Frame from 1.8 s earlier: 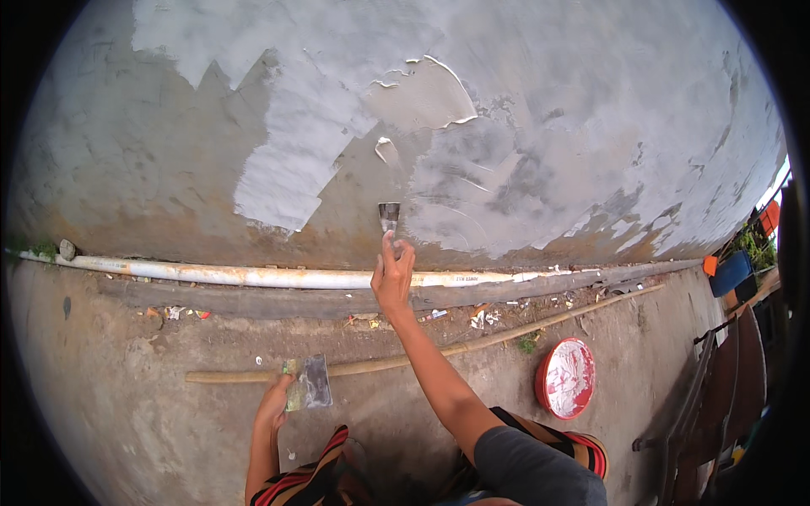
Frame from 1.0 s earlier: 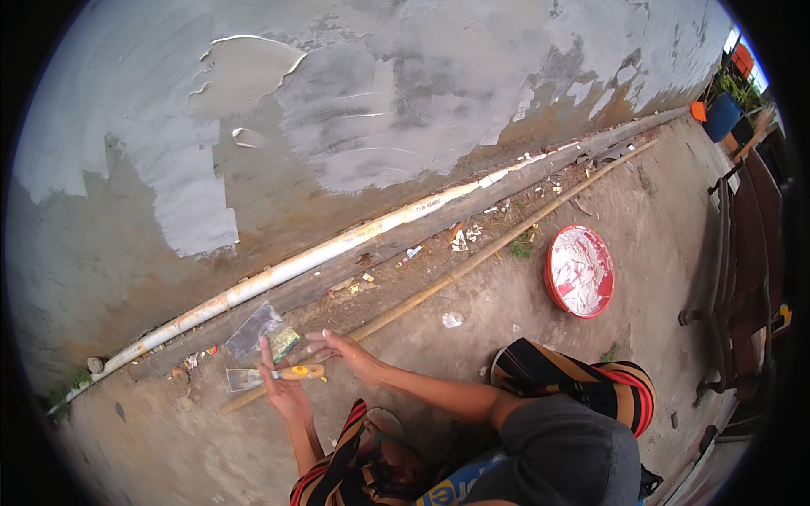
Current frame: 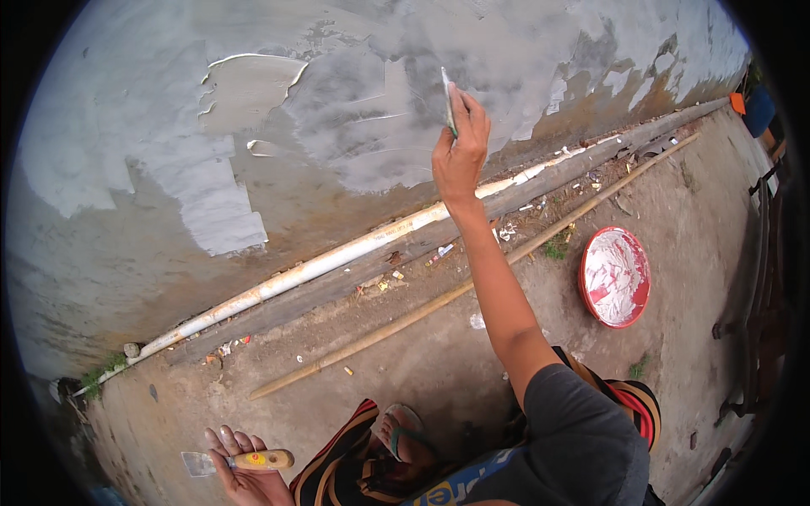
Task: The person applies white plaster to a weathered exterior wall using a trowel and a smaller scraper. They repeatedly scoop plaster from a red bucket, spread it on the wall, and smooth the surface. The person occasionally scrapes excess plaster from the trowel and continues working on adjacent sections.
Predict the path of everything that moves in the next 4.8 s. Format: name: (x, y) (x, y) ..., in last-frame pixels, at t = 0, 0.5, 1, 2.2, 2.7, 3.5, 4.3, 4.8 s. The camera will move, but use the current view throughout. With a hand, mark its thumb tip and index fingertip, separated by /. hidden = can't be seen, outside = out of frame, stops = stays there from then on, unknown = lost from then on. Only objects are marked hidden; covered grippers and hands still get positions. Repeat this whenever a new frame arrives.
narrow putty knife with yellow wooden handle: (237, 462) (239, 456) (237, 455) (234, 457) (235, 452) (232, 462) (228, 472) (225, 476)
wide rectangular plastering blade with green grip: (449, 102) (413, 78) (388, 155) (543, 134) (477, 138) (483, 164) (451, 173) (308, 207)
left hand: (211, 455)/(212, 427) (213, 446)/(222, 430) (214, 445)/(223, 431) (209, 447)/(221, 441) (212, 441)/(224, 434) (208, 453)/(219, 443) (207, 465)/(215, 455) (206, 470)/(213, 461)
right hand: (449, 125)/(449, 85) (416, 100)/(387, 63) (398, 172)/(376, 145) (541, 133)/(546, 131) (467, 149)/(481, 125) (479, 166)/(490, 160) (447, 177)/(455, 171) (321, 217)/(304, 194)

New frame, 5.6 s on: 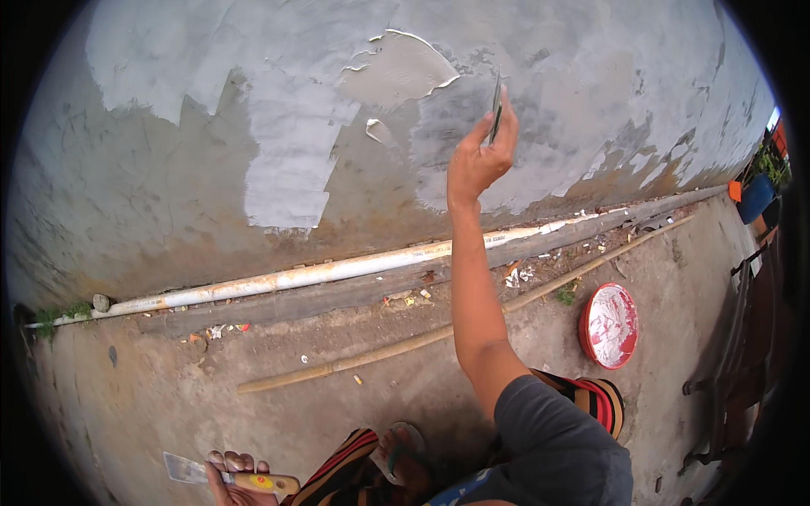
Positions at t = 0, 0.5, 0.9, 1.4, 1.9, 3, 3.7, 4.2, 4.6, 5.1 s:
narrow putty knife with yellow wooden handle: (229, 477) (225, 472) (226, 471) (227, 470) (228, 464) (231, 465) (347, 376) (389, 297) (387, 309) (384, 312)
wide rectangular plastering blade with green grip: (496, 108) (353, 134) (436, 59) (361, 125) (392, 112) (373, 247) (336, 333) (312, 342) (314, 342) (323, 342)
left hand: (206, 464)/(219, 457) (202, 459)/(215, 453) (203, 460)/(215, 453) (203, 456)/(217, 453) (206, 452)/(220, 448) (207, 455)/(223, 443) (322, 354)/(332, 347) (303, 362)/(317, 355) (310, 362)/(317, 352) (322, 364)/(333, 359)
right hand: (483, 117)/(498, 91) (358, 157)/(335, 121) (438, 91)/(427, 50) (378, 142)/(348, 114) (403, 139)/(380, 106) (391, 248)/(389, 228) (351, 369)/(347, 350) (401, 314)/(396, 300) (401, 314)/(397, 302) (397, 318)/(394, 307)

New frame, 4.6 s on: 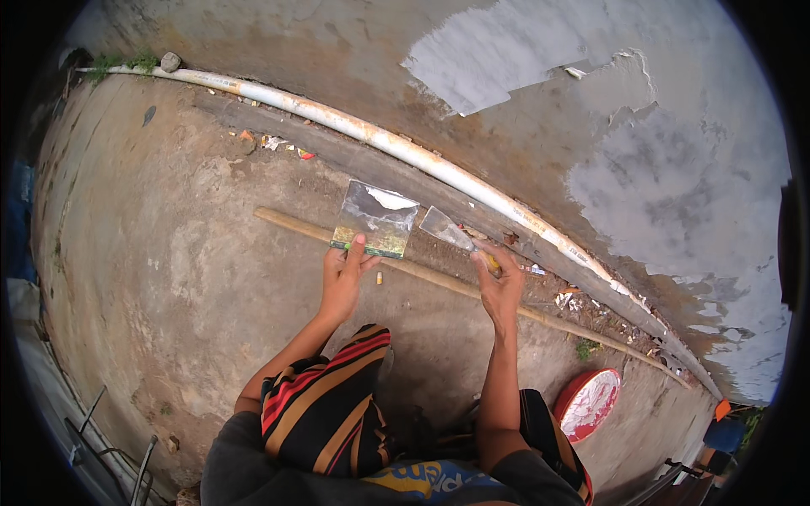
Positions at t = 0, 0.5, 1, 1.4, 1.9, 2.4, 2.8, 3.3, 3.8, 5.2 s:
narrow putty knife with yellow wooden handle: (464, 242) (458, 242) (456, 230) (461, 270) (463, 293) (456, 297) (443, 294) (425, 280) (578, 141) (578, 208)
wide rectangular plastering blade with green grip: (376, 220) (384, 227) (392, 241) (376, 247) (369, 284) (370, 287) (372, 280) (360, 268) (374, 277) (390, 269)
left hand: (359, 237)/(368, 232) (368, 248)/(379, 249) (372, 259)/(376, 256) (351, 252)/(360, 239) (347, 282)/(338, 284) (350, 281)/(341, 284) (363, 274)/(355, 276) (358, 278)/(364, 275) (364, 277)/(370, 275) (374, 257)/(380, 242)
right hand: (474, 257)/(478, 243) (465, 257)/(471, 244) (464, 248)/(463, 237) (473, 271)/(467, 269) (472, 292)/(467, 287) (464, 297)/(461, 289) (452, 296)/(450, 287) (439, 288)/(435, 268) (587, 158)/(585, 157) (571, 229)/(585, 213)

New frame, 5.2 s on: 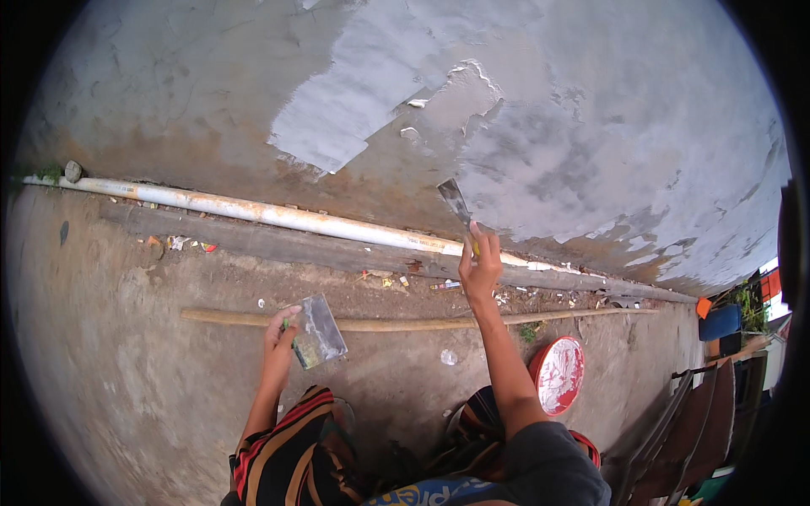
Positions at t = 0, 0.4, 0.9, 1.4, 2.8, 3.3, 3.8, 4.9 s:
narrow putty knife with yellow wooden handle: (466, 219) (322, 314) (291, 319) (315, 345) (297, 330) stops
wide rectangular plastering blade with green grip: (315, 331) (361, 304) (326, 288) (439, 237) (437, 120) (523, 121) (489, 159) (563, 121)
left hand: (297, 325)/(298, 310) (332, 316)/(342, 297) (288, 310)/(302, 285) (309, 334)/(343, 314) (295, 322)/(324, 308) stops
right hand: (466, 239)/(473, 221) (340, 341)/(348, 320) (358, 318)/(346, 325) (441, 250)/(450, 238) (448, 158)/(439, 117) (515, 148)/(524, 118) (490, 181)/(495, 155) (547, 147)/(553, 121)

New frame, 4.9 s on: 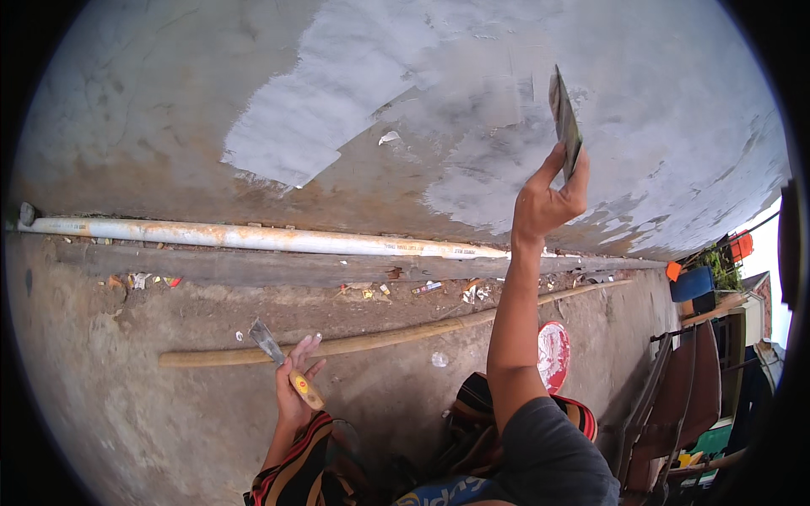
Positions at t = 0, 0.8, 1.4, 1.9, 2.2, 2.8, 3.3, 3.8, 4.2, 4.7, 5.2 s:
wide rectangular plastering blade with green grip: (566, 123) (451, 145) (383, 234) (501, 160) (454, 146) (480, 155) (444, 169) (415, 164) (445, 190) (380, 209) (418, 178)
right hand: (546, 149)/(556, 123) (447, 185)/(448, 144) (378, 257)/(381, 236) (491, 191)/(499, 162) (456, 182)/(448, 144) (466, 187)/(468, 151) (451, 200)/(437, 165) (431, 191)/(410, 159) (434, 219)/(431, 185) (386, 231)/(376, 205) (420, 206)/(410, 172)

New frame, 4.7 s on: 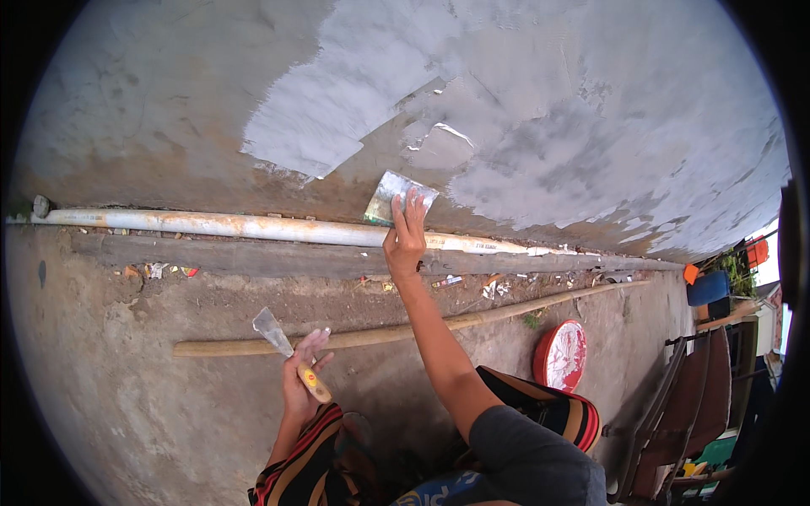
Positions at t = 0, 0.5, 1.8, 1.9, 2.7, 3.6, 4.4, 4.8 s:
narrow putty knife with yellow wooden handle: (294, 355) (300, 355) (295, 361) (295, 361) (285, 360) (276, 360) stops
wide rectangular plastering blade with green grip: (400, 201) (439, 170) (470, 178) (461, 180) (385, 199) (356, 194) (333, 194) (469, 185)
left hand: (295, 352)/(317, 332) (301, 350)/(324, 332) (297, 358)/(319, 338) (297, 357)/(318, 337) (288, 356)/(309, 337) (278, 359)/(299, 337) stops
right hand: (406, 223)/(396, 197) (441, 199)/(431, 164) (461, 209)/(474, 170) (453, 211)/(464, 171) (370, 218)/(391, 186) (353, 219)/(366, 184) (339, 220)/(353, 189) (458, 192)/(476, 187)

